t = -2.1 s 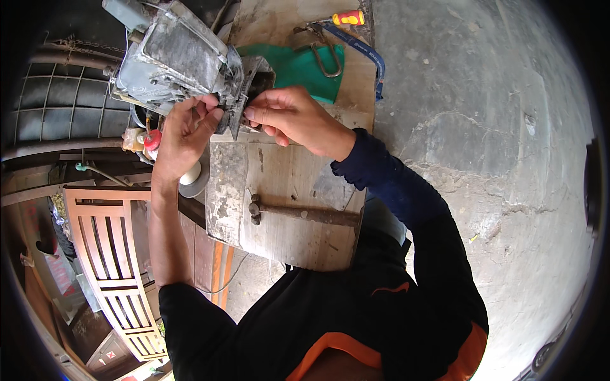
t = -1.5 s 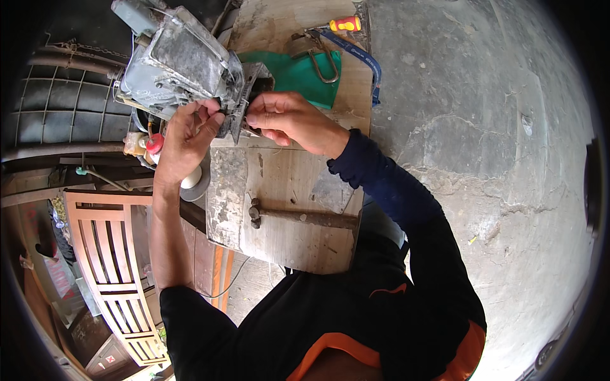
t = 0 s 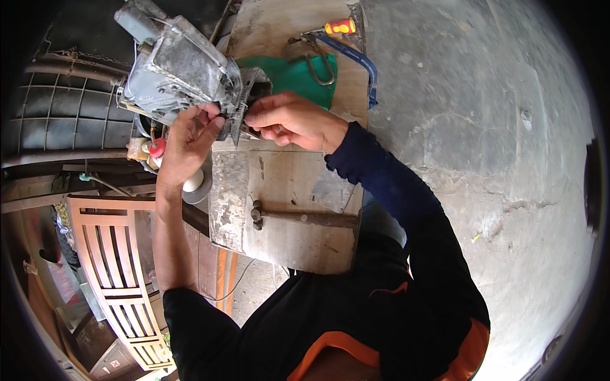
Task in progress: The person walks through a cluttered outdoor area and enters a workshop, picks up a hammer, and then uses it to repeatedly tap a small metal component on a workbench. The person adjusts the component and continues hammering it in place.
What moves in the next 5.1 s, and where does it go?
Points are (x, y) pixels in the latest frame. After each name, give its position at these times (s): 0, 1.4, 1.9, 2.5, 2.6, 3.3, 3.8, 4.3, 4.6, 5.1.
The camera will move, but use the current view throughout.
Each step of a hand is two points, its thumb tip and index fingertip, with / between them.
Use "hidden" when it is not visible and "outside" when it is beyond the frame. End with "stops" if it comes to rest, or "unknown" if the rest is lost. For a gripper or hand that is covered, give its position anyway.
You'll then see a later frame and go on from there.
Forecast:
hammer with wooden handle: (298, 217) (295, 219) (326, 147) (313, 142) (311, 143) (305, 144) (309, 152) (295, 173) stops
left hand: (217, 125)/(214, 105) (202, 130)/(198, 119) (208, 129)/(204, 118) (207, 129)/(202, 117) (207, 129)/(203, 117) (206, 131)/(201, 115) (205, 131)/(203, 117) (202, 131)/(199, 120) stops
right hand: (248, 121)/(247, 123) (297, 216)/(301, 208) (325, 167)/(329, 176) (303, 153)/(313, 164) (302, 153)/(314, 165) (294, 153)/(309, 168) (308, 151)/(294, 167) (291, 167)/(278, 152) (293, 163)/(277, 153) (290, 168)/(273, 157)

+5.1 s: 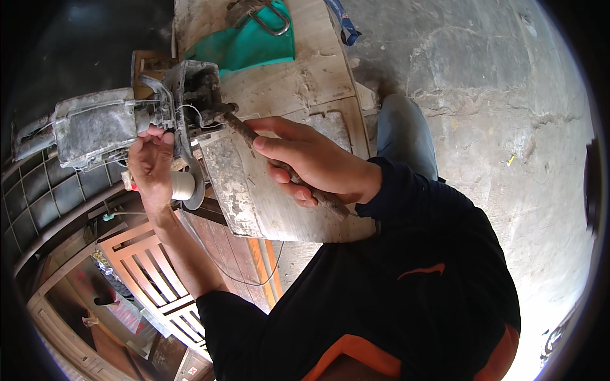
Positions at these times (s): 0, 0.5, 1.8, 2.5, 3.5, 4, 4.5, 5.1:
hammer with wooden handle: (268, 150) (265, 148) (254, 146) (249, 145) (296, 168) stops
left hand: (168, 139)/(159, 132) (169, 136)/(161, 130) (170, 136)/(162, 128) (174, 131)/(164, 125) (182, 123)/(176, 117) (186, 121)/(181, 121) (180, 124)/(178, 127) (182, 127)/(181, 130)
right hand: (260, 143)/(246, 135) (261, 143)/(244, 136) (253, 147)/(238, 130) (247, 144)/(234, 133) (137, 118)/(124, 79) (143, 128)/(143, 90) (137, 132)/(149, 96) (140, 139)/(156, 99)

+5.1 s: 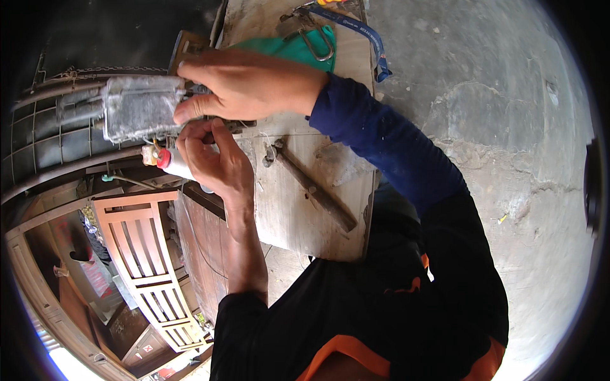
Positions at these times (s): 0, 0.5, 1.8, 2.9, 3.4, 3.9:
small thin metal pin: (261, 187) (261, 187) hidden hidden hidden (225, 167)
left hand: (219, 120)/(216, 122) (215, 120)/(214, 121) (222, 125)/(220, 122) (258, 188)/(254, 179) (265, 188)/(260, 182) (233, 173)/(223, 164)
right hand: (183, 121)/(204, 89) (182, 120)/(201, 86) (193, 125)/(207, 89) (193, 105)/(195, 85) (200, 109)/(191, 81) (203, 120)/(210, 84)

